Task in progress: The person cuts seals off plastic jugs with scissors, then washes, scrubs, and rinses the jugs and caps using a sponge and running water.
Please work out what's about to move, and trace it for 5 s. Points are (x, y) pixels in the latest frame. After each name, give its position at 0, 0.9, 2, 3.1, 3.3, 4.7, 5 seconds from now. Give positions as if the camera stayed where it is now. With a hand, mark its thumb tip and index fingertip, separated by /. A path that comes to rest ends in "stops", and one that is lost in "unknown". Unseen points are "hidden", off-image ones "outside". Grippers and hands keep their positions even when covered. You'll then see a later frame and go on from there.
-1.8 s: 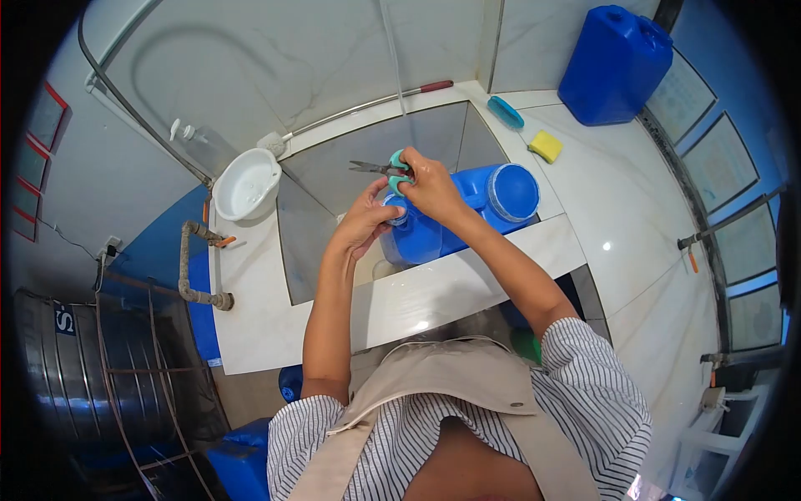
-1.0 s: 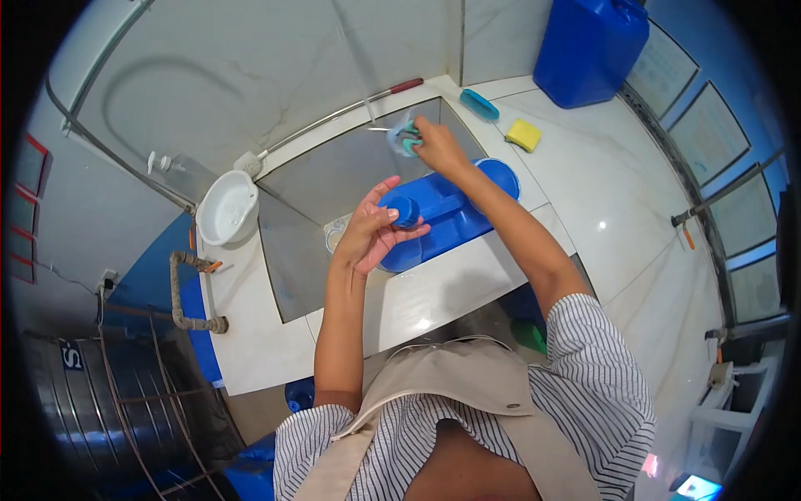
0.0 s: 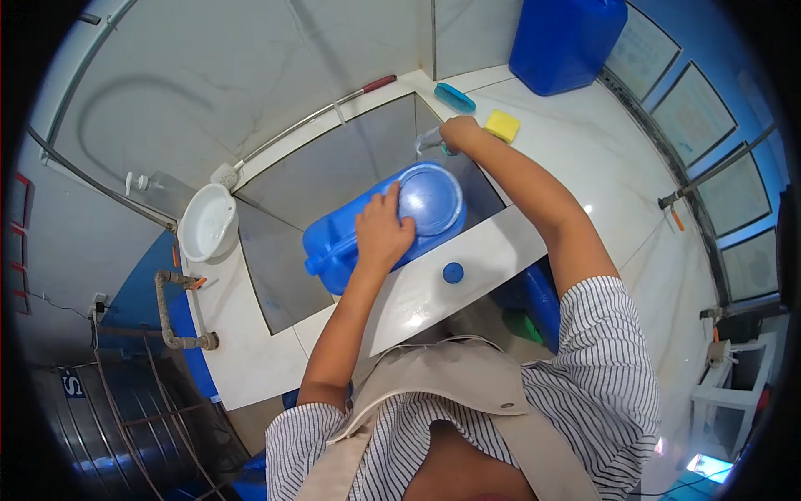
blue plastic water jug: (369, 235) (311, 269) (321, 268) (344, 263) stops
teal-handled scissors: (438, 143) (372, 211) (294, 217) (412, 166) (396, 171) (507, 163) (509, 167)
large round blue lid: (428, 200) (337, 255) (328, 261) (383, 211) (394, 214) (302, 165) (314, 177)
large plastic ring seal: (411, 172) (319, 230) (287, 254) (362, 186) (374, 190) hidden hidden
left hand: (413, 213)/(398, 182) (330, 244)/(309, 235) (309, 256)/(296, 265) (372, 193)/(362, 186) (384, 190)/(378, 183) (286, 178)/(277, 170) (294, 182)/(296, 169)
right hand: (449, 145)/(451, 142) (351, 219)/(352, 209) (293, 230)/(301, 226) (400, 180)/(404, 182) (408, 174)/(409, 158) (507, 170)/(514, 161) (491, 134)/(499, 120)

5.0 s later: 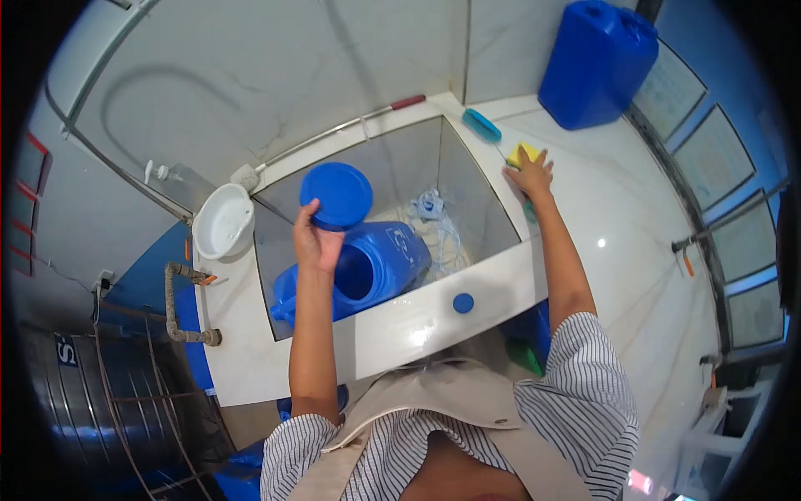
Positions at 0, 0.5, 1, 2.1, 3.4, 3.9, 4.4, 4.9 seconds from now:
blue plastic water jug: (365, 268) (365, 268) (365, 268) (365, 268) (344, 274) (403, 243) (395, 239) (363, 245)
small blue cap: (463, 303) (463, 303) hidden (396, 254) (236, 308) stops
large round blue lid: (335, 195) (332, 195) (229, 249) (235, 299) stops
yellow and green sponge: (523, 155) (281, 200) (230, 239) (406, 242) (293, 248) (334, 241) (358, 237) (350, 182)
left hand: (315, 199)/(318, 186) (280, 201)/(302, 185) (204, 255)/(220, 238) (366, 247)/(390, 247) (309, 292)/(301, 284) (329, 207)/(333, 209) (361, 253)/(361, 248) (327, 202)/(336, 204)
right hand: (514, 167)/(524, 153) (294, 212)/(290, 191) (236, 245)/(229, 232) (397, 253)/(403, 232) (276, 212)/(278, 209) (410, 206)/(412, 205) (421, 200)/(424, 199) (360, 217)/(370, 179)

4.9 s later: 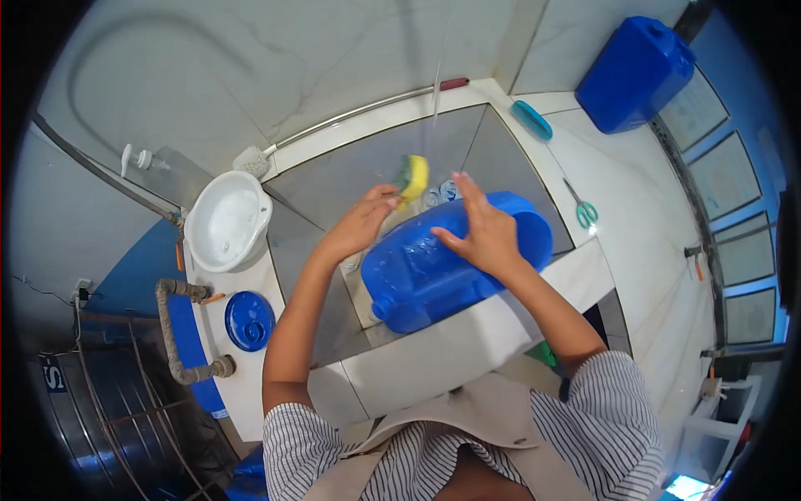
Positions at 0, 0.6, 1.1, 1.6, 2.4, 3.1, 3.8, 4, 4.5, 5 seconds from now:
blue plastic water jug: (451, 263) (449, 273) (416, 246) (380, 234) (369, 250) (372, 242) (383, 239) (386, 236) (399, 236) (393, 234)
yellow and green sponge: (412, 177) (444, 244) (450, 154) (370, 260) (412, 201) (380, 221) (428, 202) (370, 165) (368, 168) (455, 198)
left hand: (391, 204)/(394, 204) (460, 292)/(439, 282) (405, 254)/(377, 254) (332, 233)/(324, 253) (306, 255)/(310, 277) (312, 248)/(322, 265) (331, 217)/(311, 204) (336, 229)/(317, 212) (366, 217)/(349, 198) (348, 217)/(334, 205)
right hand: (444, 227)/(459, 181) (463, 254)/(461, 235) (452, 166)/(445, 155) (386, 277)/(372, 262) (404, 211)/(401, 199) (384, 234)/(387, 206) (410, 197)/(405, 204) (373, 179)/(375, 172) (381, 159)/(377, 155) (441, 196)/(436, 201)

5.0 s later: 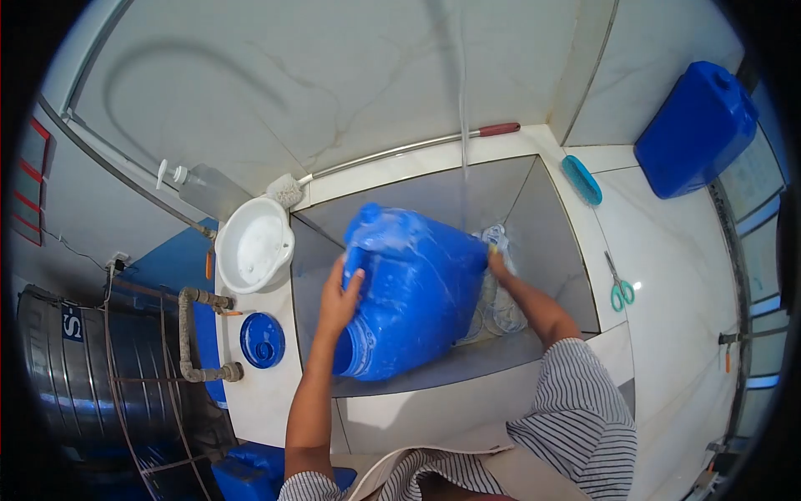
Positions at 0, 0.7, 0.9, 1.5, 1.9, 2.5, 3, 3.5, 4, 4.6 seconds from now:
blue plastic water jug: (407, 294) (398, 293) (416, 292) (457, 287) (462, 282) (451, 287) (441, 291) (427, 329) (445, 366) (439, 381)
yellow and green sponge: (492, 252) (435, 265) (382, 249) (483, 185) (484, 217) (265, 207) (442, 146) (468, 226) hidden hidden
left hand: (362, 272)/(352, 255) (348, 255)/(340, 250) (370, 248)/(353, 236) (438, 257)/(408, 230) (458, 254)/(436, 251) (454, 272)/(434, 261) (439, 264)/(423, 254) (428, 323)/(411, 308) (460, 458)/(461, 451) (431, 476)/(432, 472)
right hand: (476, 248)/(471, 252) (433, 282)/(438, 266) (395, 268)/(384, 252) (491, 205)/(480, 194) (500, 238)/(507, 221) (250, 236)/(252, 227) (441, 157)/(441, 155) (469, 258)/(471, 244) (482, 361)/(483, 345) (435, 327)/(435, 310)

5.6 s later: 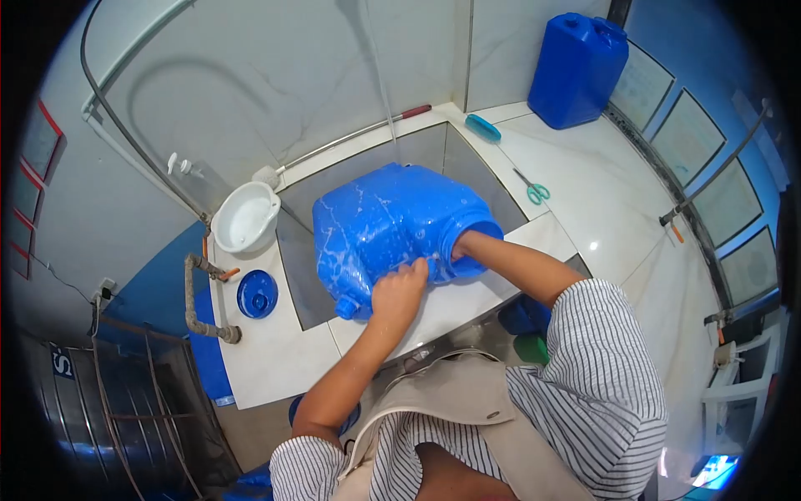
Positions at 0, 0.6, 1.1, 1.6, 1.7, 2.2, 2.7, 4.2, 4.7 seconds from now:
blue plastic water jug: (400, 232) (377, 234) (382, 212) (394, 190) (401, 185) (410, 186) (382, 218) (304, 224) (311, 225)
teal-handled scissors: (532, 188) (532, 188) (532, 188) (532, 188) (532, 188) (532, 188) (530, 182) (424, 163) (432, 157)
yellow and green sponge: hidden (328, 192) (243, 222) stops
left hand: (417, 274)/(413, 275) (388, 243)/(378, 237) (364, 208)/(353, 208) (381, 168)/(366, 164) (389, 158)/(376, 150) (404, 154)/(390, 142) (335, 221)/(328, 214) (209, 230)/(200, 230) (213, 235)/(209, 226)
right hand: (436, 248)/(432, 243) (337, 185)/(341, 184) (377, 116)/(376, 119) (381, 118)/(378, 122) (378, 117)/(374, 120) (378, 111)/(375, 115) (525, 183)/(526, 181) (425, 175)/(427, 176) (429, 166)/(435, 166)

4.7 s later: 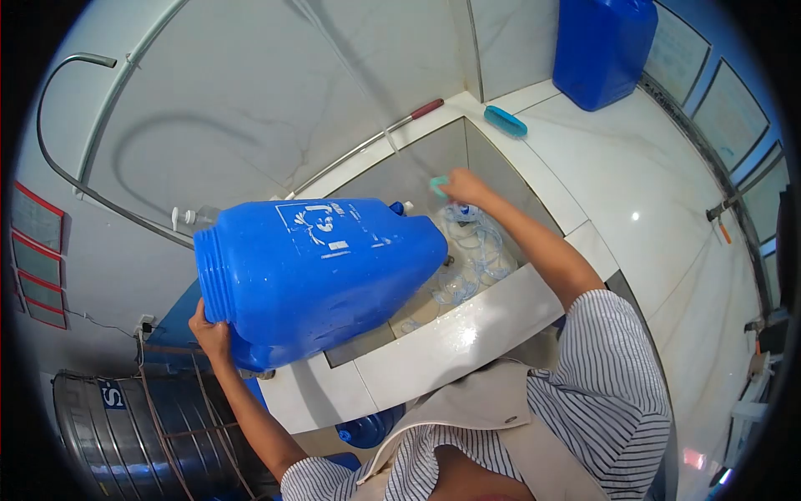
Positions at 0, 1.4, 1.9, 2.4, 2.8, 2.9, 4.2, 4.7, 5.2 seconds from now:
blue plastic water jug: (319, 276) (433, 207) (418, 212) (408, 230) (411, 218) (412, 216) (293, 239) (264, 231) (319, 216)
teal-handled scissors: (441, 187) hidden hidden (499, 167) (499, 167) (499, 167) hidden hidden hidden
left hand: (220, 307)/(215, 297) (426, 165)/(411, 153) (398, 177)/(383, 177) (384, 224)/(367, 221) (393, 179)/(390, 190) (391, 185)/(393, 196) (240, 355)/(259, 337) (220, 359)/(237, 339) (177, 310)/(186, 281)
right hand: (444, 186)/(451, 182) (371, 132)/(368, 139) (382, 137)/(376, 143) (370, 137)/(367, 145) (396, 183)/(384, 161) (396, 192)/(382, 164) (305, 113)/(330, 100) (283, 110)/(309, 96) (406, 159)/(394, 156)

